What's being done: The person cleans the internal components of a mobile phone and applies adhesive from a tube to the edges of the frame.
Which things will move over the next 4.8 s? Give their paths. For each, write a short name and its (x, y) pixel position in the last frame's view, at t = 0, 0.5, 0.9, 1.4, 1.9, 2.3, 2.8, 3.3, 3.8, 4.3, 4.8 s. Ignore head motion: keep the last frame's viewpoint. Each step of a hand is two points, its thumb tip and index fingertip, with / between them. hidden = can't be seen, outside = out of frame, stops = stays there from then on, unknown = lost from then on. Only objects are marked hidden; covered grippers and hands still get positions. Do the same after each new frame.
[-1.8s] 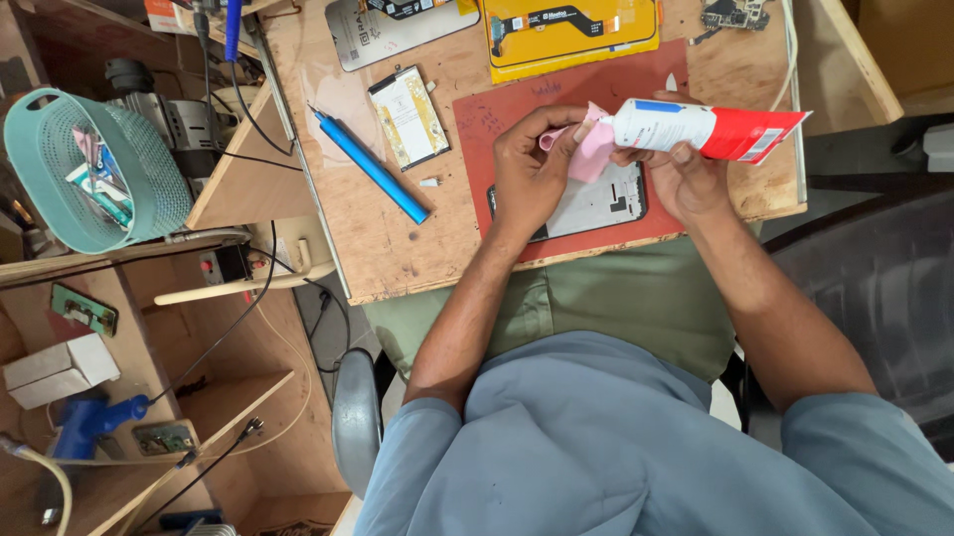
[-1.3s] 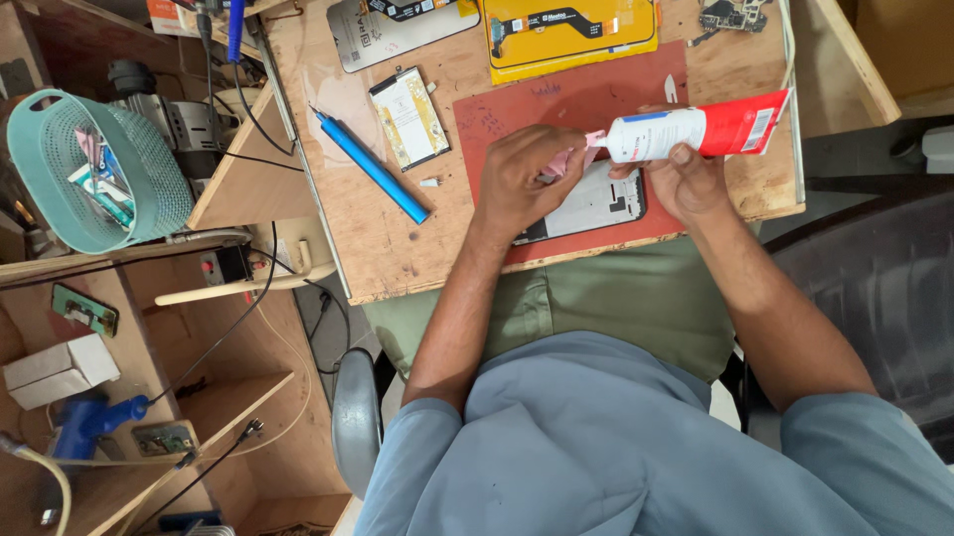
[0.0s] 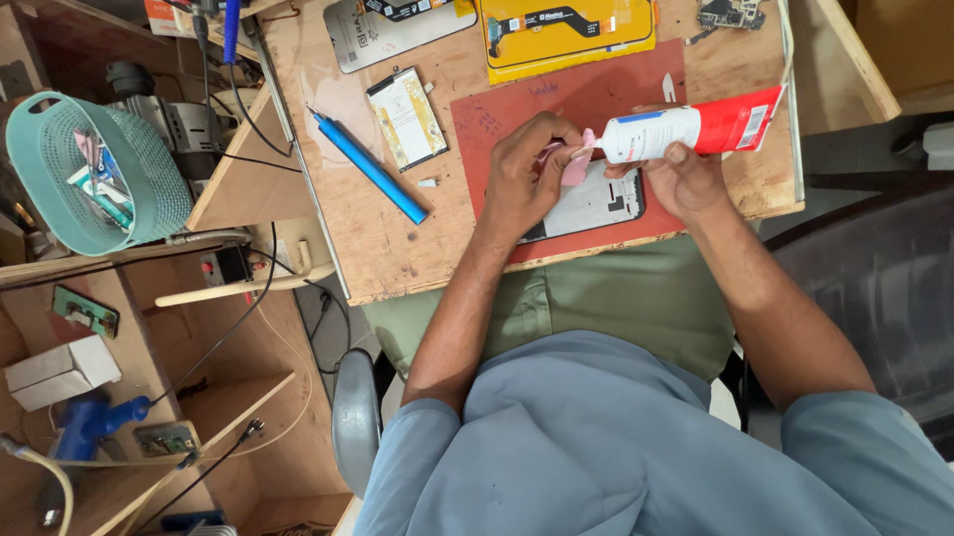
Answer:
red and white adhesive tube: (689, 130) (691, 129) (690, 133) (685, 131) (710, 116) (702, 125) (686, 136) (685, 139) (699, 129) (686, 140) (660, 169)
pink cloth: (574, 159) (583, 166) (572, 164) (578, 177) (573, 152) (586, 157) (572, 166) (580, 189) (567, 167) (560, 160) (542, 195)
left hand: (573, 144)/(573, 140) (587, 147)/(579, 146) (582, 140)/(573, 140) (585, 151)/(573, 150) (572, 131)/(567, 124) (592, 139)/(587, 129) (577, 146)/(561, 145) (587, 160)/(575, 159) (569, 137)/(564, 138) (570, 149)/(569, 140) (553, 172)/(547, 171)
right hand: (676, 150)/(640, 109) (681, 150)/(639, 112) (668, 149)/(638, 109) (671, 151)/(634, 114) (717, 126)/(665, 107) (686, 145)/(647, 106) (659, 158)/(636, 115) (669, 163)/(643, 124) (690, 152)/(648, 115) (660, 168)/(642, 112) (624, 197)/(617, 147)

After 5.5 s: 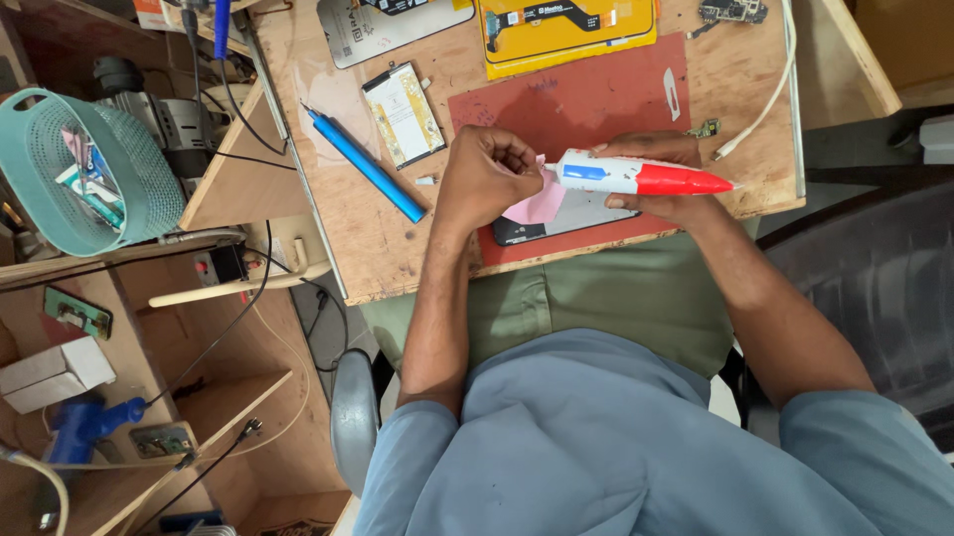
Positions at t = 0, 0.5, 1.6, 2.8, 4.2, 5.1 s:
red and white adhesive tube: (638, 176) (694, 142) (689, 126) (706, 104) (684, 127) (691, 131)
pink cloth: (537, 198) (533, 158) (583, 137) (579, 136) (589, 142) (577, 116)
left hand: (542, 174)/(535, 169) (535, 133)/(535, 134) (574, 151)/(574, 140) (579, 130)/(576, 115) (590, 132)/(578, 135) (575, 137)/(569, 131)
right hand: (606, 203)/(601, 152) (667, 174)/(651, 114) (675, 152)/(634, 128) (727, 113)/(654, 98) (672, 151)/(633, 116) (668, 159)/(643, 108)

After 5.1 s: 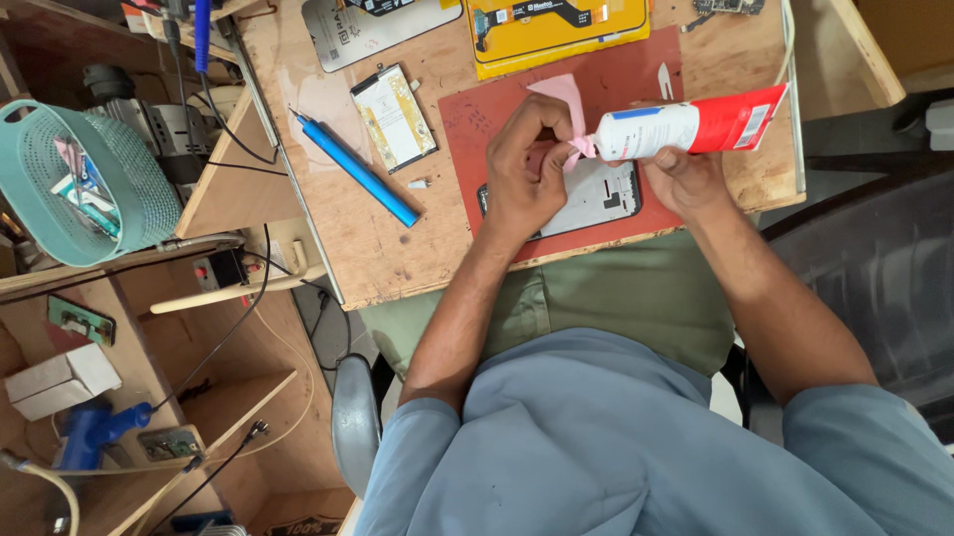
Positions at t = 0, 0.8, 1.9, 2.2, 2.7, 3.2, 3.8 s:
red and white adhesive tube: (689, 127) (706, 99) (684, 145) (677, 153) (656, 173) (669, 159) (701, 110)
pink cloth: (568, 116) (587, 154) (575, 125) (571, 141) (553, 164) (560, 167) (546, 129)
left hand: (566, 137)/(560, 131) (578, 154)/(543, 156) (568, 124)/(542, 110) (567, 122)/(541, 106) (527, 178)/(536, 158) (533, 177)/(538, 150) (550, 120)/(526, 113)
right hand: (664, 157)/(638, 104) (722, 119)/(669, 96) (648, 167)/(660, 136) (646, 176)/(657, 123) (624, 187)/(615, 168) (631, 194)/(628, 151) (681, 146)/(665, 93)

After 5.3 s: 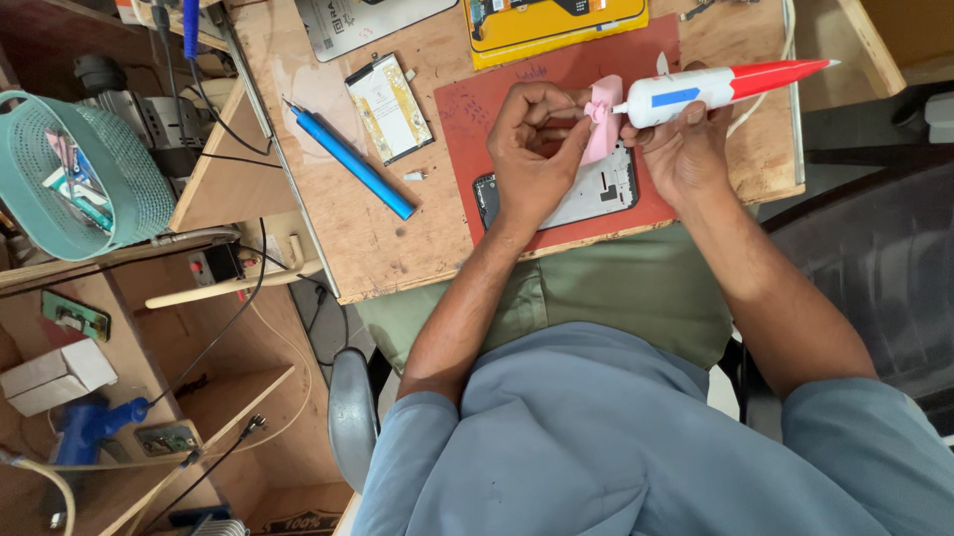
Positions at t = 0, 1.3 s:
pink cloth: (601, 119) (322, 75)
left hand: (590, 119)/(562, 99) (515, 263)/(499, 172)
right hand: (697, 105)/(683, 81) (732, 117)/(676, 83)

